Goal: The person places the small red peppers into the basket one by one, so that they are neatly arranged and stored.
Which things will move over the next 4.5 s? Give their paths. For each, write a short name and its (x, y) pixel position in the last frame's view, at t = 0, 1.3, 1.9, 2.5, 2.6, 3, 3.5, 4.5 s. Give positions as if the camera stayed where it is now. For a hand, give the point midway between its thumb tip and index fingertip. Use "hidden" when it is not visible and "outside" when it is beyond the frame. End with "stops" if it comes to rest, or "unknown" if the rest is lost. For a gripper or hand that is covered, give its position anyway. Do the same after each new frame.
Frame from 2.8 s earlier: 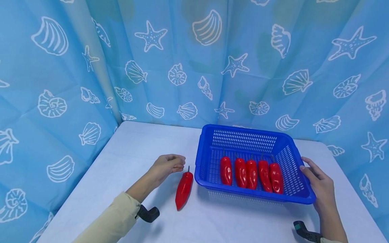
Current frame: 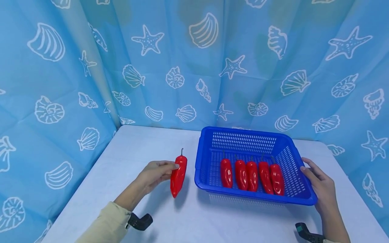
small red pepper: (178, 175) (196, 163) (205, 160) (213, 161) (214, 161) (217, 161) (220, 162) hidden
left hand: (181, 164) (197, 151) (205, 148) (212, 150) (213, 150) (217, 151) (220, 153) unknown

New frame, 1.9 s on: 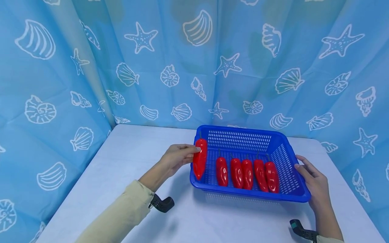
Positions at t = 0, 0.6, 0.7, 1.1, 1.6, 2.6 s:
small red pepper: (200, 159) (208, 160) (209, 160) (212, 160) (215, 161) hidden
left hand: (201, 147) (207, 149) (208, 149) (212, 150) (215, 151) unknown

